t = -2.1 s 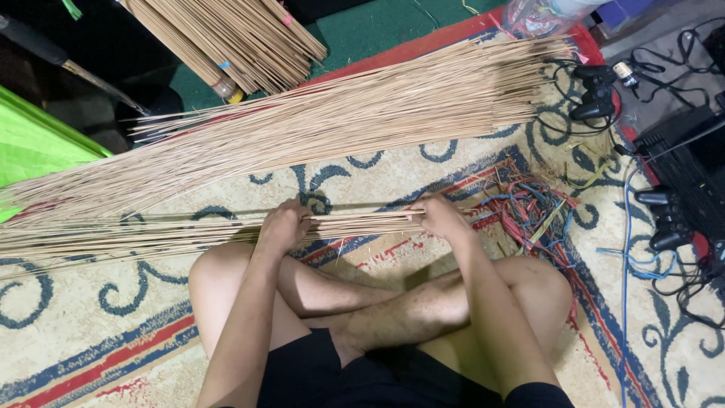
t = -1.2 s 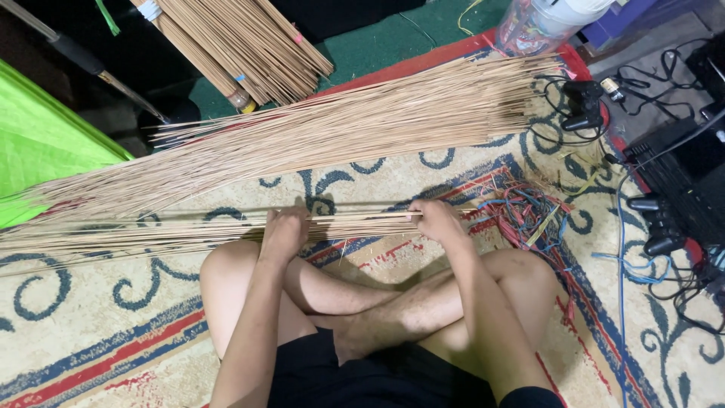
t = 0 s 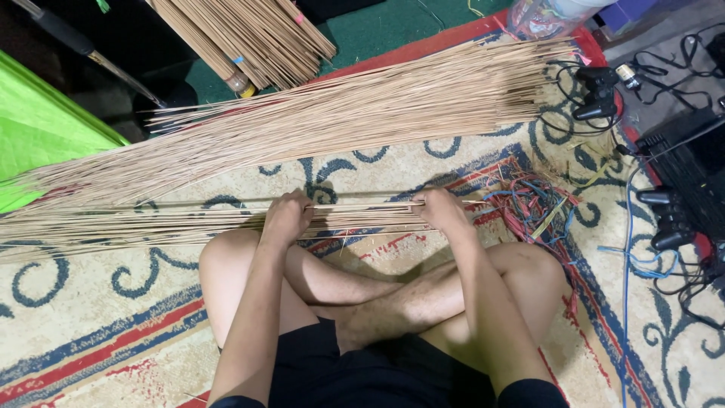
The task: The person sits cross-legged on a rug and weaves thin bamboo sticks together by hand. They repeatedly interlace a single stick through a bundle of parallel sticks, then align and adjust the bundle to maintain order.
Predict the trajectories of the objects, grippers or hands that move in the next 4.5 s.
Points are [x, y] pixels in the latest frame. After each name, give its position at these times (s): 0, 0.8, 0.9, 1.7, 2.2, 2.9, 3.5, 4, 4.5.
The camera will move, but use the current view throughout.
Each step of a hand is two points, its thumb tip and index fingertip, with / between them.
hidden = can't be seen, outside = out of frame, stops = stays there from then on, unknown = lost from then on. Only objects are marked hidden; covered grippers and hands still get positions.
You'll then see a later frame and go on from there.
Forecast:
right hand: [413, 217]/[412, 213] [413, 215]/[410, 212] [411, 212]/[408, 210] [412, 213]/[408, 208] [406, 225]/[407, 217] [408, 212]/[408, 211] [407, 222]/[406, 199] [413, 238]/[403, 210] [409, 232]/[408, 217]

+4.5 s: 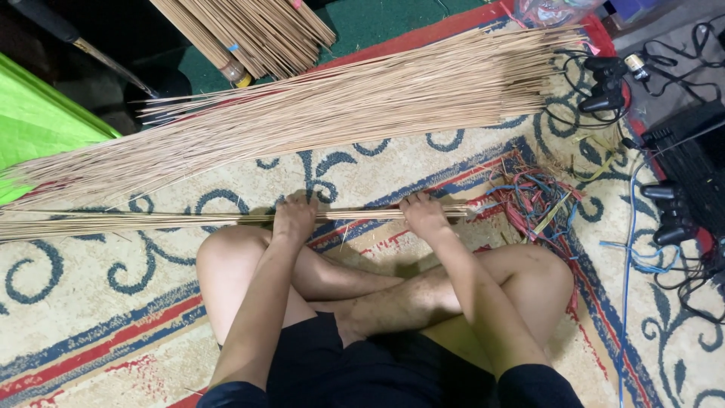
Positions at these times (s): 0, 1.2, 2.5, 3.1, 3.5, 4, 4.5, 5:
small bundle of thin bamboo sticks: [242, 219] [249, 214] [277, 212] [273, 203] [272, 206] [272, 201] [270, 209] [261, 224]
left hand: [310, 216]/[308, 211] [319, 215]/[307, 214] [305, 171]/[294, 141] [353, 235]/[338, 169] [344, 221]/[334, 185] [344, 213]/[320, 174] [304, 223]/[293, 205] [293, 224]/[282, 219]
right hand: [409, 223]/[408, 208] [524, 160]/[505, 146] [504, 172]/[503, 178] [495, 172]/[492, 171] [491, 173]/[488, 174] [487, 164]/[483, 160] [518, 167]/[498, 146] [526, 163]/[497, 153]

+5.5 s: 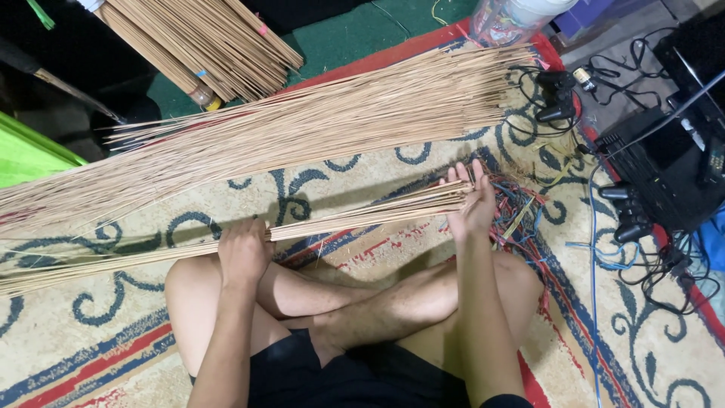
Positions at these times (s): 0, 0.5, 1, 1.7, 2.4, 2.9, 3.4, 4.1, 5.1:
left hand: [271, 230]/[261, 233] [280, 235]/[268, 231] [277, 234]/[274, 229] [283, 241]/[275, 199] [248, 240]/[250, 233] [259, 243]/[257, 233] [265, 240]/[262, 227] [255, 250]/[258, 240] [262, 236]/[254, 234]
right hand: [488, 176]/[477, 161] [470, 177]/[457, 164] [477, 178]/[453, 163] [485, 179]/[476, 179] [481, 180]/[458, 170] [484, 174]/[465, 164] [496, 201]/[485, 193] [484, 184]/[462, 168] [494, 201]/[469, 193]

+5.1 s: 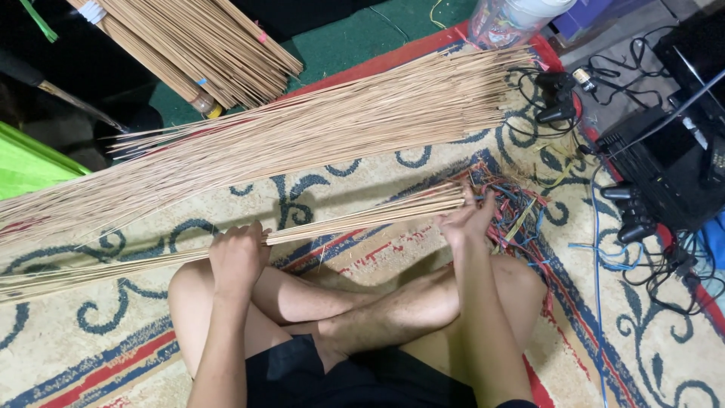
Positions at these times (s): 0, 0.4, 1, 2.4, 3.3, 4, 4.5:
small bundle of thin bamboo sticks: [236, 245] [237, 251] [243, 247] [241, 243] [233, 243] [224, 241] [220, 239]
left hand: [263, 237]/[255, 235] [286, 257]/[275, 240] [265, 256]/[268, 236] [279, 249]/[276, 241] [276, 246]/[274, 250] [298, 248]/[294, 242] [300, 246]/[294, 229]
right hand: [493, 199]/[469, 192] [465, 188]/[460, 184] [506, 173]/[467, 159] [494, 177]/[467, 161] [377, 235]/[394, 217] [407, 236]/[409, 229] [393, 236]/[394, 219]

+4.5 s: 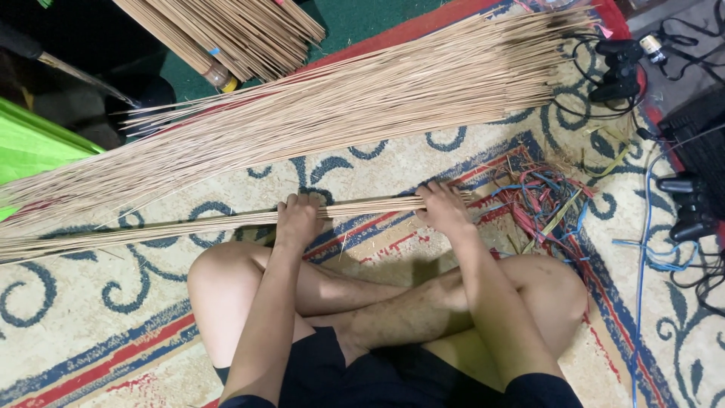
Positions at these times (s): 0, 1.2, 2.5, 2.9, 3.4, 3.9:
single thin bamboo stick: hidden hidden [346, 219] [329, 234] [342, 220] [373, 219]
left hand: [320, 223]/[315, 206] [321, 193]/[311, 169] [326, 223]/[321, 229] [359, 234]/[353, 234] [337, 224]/[325, 222] [340, 227]/[337, 231]
right hand: [417, 216]/[420, 199] [410, 181]/[406, 153] [432, 212]/[426, 210] [413, 233]/[404, 231] [446, 223]/[437, 214] [427, 224]/[424, 220]

